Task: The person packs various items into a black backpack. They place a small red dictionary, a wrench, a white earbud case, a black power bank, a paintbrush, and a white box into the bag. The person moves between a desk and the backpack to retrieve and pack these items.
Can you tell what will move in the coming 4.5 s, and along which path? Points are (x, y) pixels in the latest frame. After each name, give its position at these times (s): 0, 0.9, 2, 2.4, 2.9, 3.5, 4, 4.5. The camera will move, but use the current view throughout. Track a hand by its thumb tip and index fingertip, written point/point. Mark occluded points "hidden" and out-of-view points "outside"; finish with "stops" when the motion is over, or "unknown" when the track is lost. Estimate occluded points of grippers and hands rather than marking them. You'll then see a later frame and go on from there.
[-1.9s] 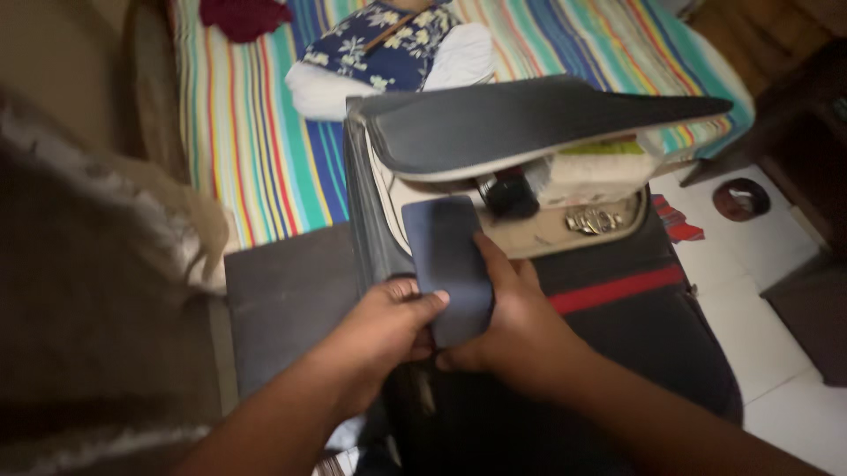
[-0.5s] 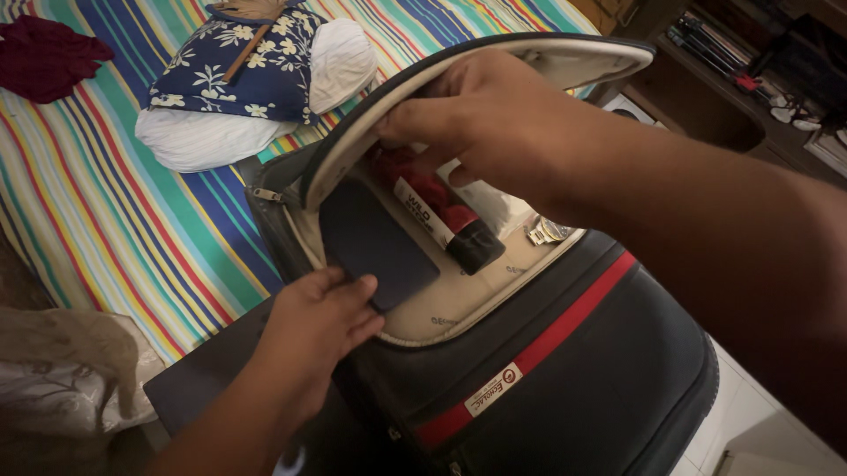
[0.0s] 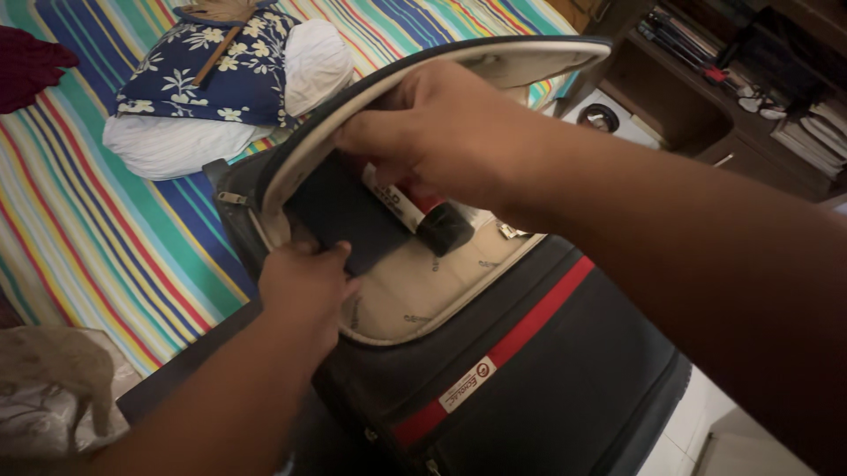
flat dark blue case: (347, 218) (331, 200) hidden hidden hidden hidden hidden hidden
black bag pocket flap: (417, 73) (420, 90) (460, 115) (428, 90) (428, 90) hidden hidden hidden
left hand: (347, 245)/(342, 264) (335, 251)/(343, 223) (398, 279)/(400, 259) (420, 275)/(427, 249) (529, 270)/(531, 257) (636, 246)/(620, 247) (727, 196)/(702, 202) (836, 167)/(807, 179)
right hand: (347, 137)/(338, 154) (354, 149)/(342, 151) (472, 193)/(475, 241) (470, 179)/(464, 226) (573, 261)/(569, 298) (726, 292)/(703, 293) (767, 243)/(745, 247) outside

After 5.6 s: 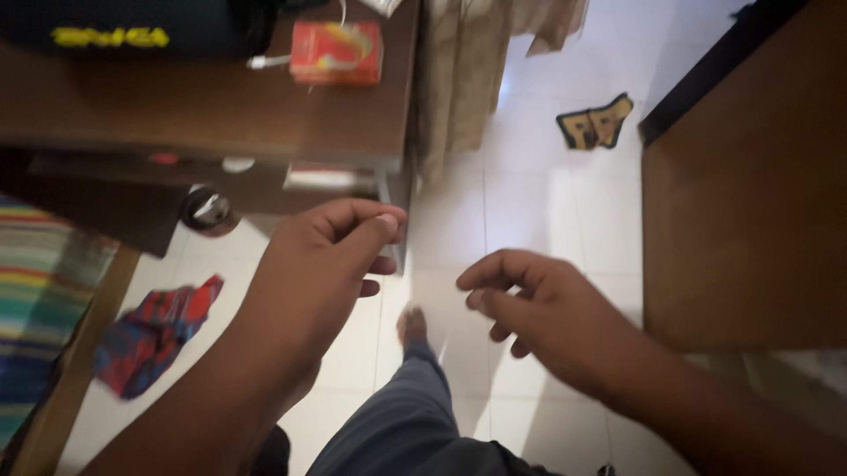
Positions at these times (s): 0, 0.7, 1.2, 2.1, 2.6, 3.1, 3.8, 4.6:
red pocket dictionary: (336, 53) (336, 53) (357, 77) (194, 344) outside outside hidden hidden
left hand: (390, 220)/(403, 228) (377, 163)/(390, 177) (391, 163)/(394, 179) (182, 422)/(224, 401) outside outside unknown
right hand: (471, 295)/(462, 295) (410, 152)/(405, 145) (403, 153)/(386, 84) (295, 324)/(300, 265) outside outside unknown

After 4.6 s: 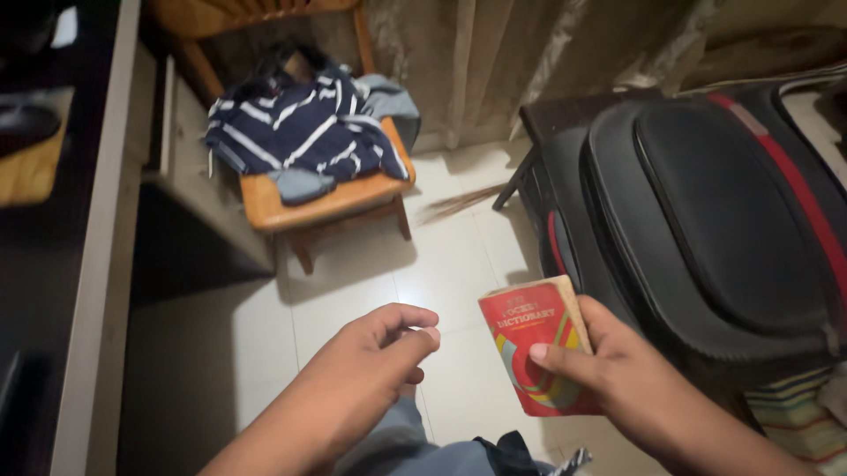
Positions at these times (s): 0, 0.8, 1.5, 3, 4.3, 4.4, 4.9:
red pocket dictionary: (544, 346) (561, 79) outside (773, 11) (798, 28) (803, 28) hidden
left hand: (435, 336)/(434, 332) (509, 55)/(504, 82) outside/(620, 13) outside outside outside outside
right hand: (530, 342)/(529, 315) (567, 79)/(561, 91) outside/(639, 11) (764, 49)/(748, 71) (734, 74)/(800, 99) (742, 76)/(802, 93) (806, 74)/(811, 89)

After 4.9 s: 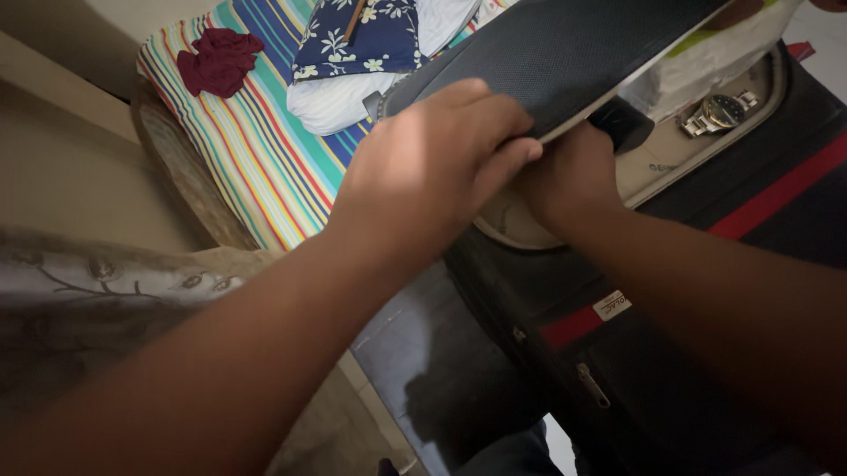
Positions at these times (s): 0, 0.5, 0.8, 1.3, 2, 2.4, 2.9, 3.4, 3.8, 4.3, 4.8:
black bag pocket flap: (549, 59) (567, 80) (563, 104) (495, 103) hidden hidden hidden hidden hidden hidden hidden
left hand: (537, 146)/(520, 127) (543, 196)/(519, 191) (523, 216)/(515, 203) (500, 260)/(501, 247) (644, 325)/(621, 344) (798, 327)/(757, 338) outside outside outside outside outside
right hand: (504, 148)/(520, 141) (519, 162)/(526, 130) (541, 219)/(551, 181) (580, 262)/(580, 294) (707, 374)/(688, 381) outside/(842, 395) outside outside outside outside outside

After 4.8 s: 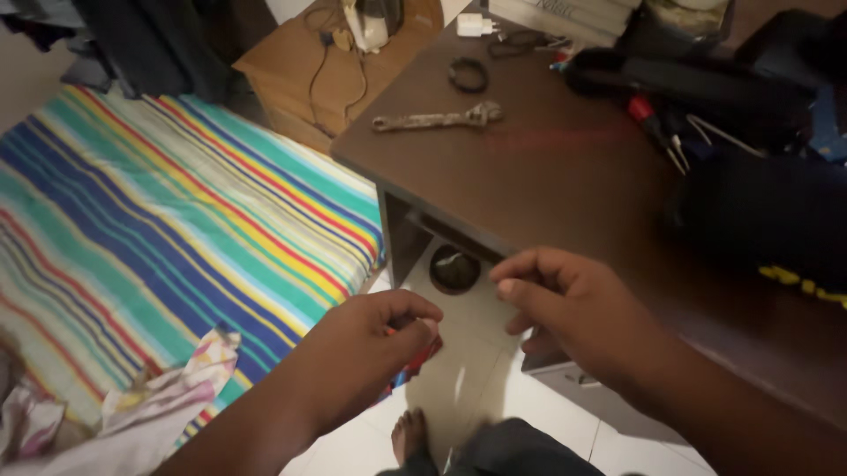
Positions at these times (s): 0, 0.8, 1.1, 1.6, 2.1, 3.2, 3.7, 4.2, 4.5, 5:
metal adjustable wrench: (438, 120) (446, 149) (455, 149) (463, 153) (441, 146) (414, 192) (311, 398) outside outside outside
left hand: (431, 333)/(436, 330) (433, 243)/(437, 245) (430, 229)/(433, 228) (415, 221)/(416, 221) (404, 201)/(409, 216) (393, 278)/(404, 276) (357, 433)/(372, 439) outside outside outside
right hand: (512, 293)/(506, 289) (468, 181)/(454, 153) (473, 164)/(465, 148) (474, 173)/(474, 160) (445, 153)/(470, 171) (429, 205)/(392, 187) (266, 398)/(290, 402) outside outside outside

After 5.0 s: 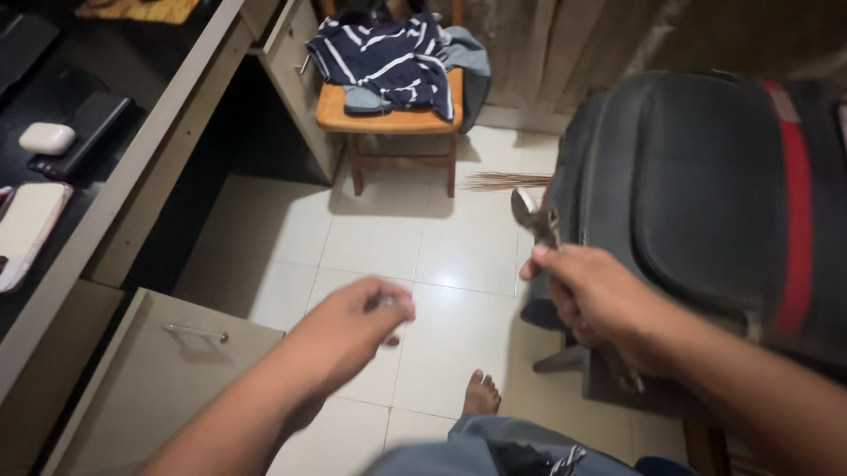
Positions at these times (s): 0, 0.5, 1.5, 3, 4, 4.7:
metal adjustable wrench: (576, 288) (561, 108) (617, 25) (659, 82) (662, 86) (653, 88)
left hand: (418, 307)/(413, 312) (452, 85)/(448, 110) outside/(523, 1) outside/(659, 16) (657, 53)/(655, 65) (643, 50)/(657, 59)
right hand: (536, 246)/(529, 283) (535, 79)/(530, 110) outside/(607, 20) (701, 74)/(679, 82) (673, 98)/(658, 117) (653, 106)/(645, 139)

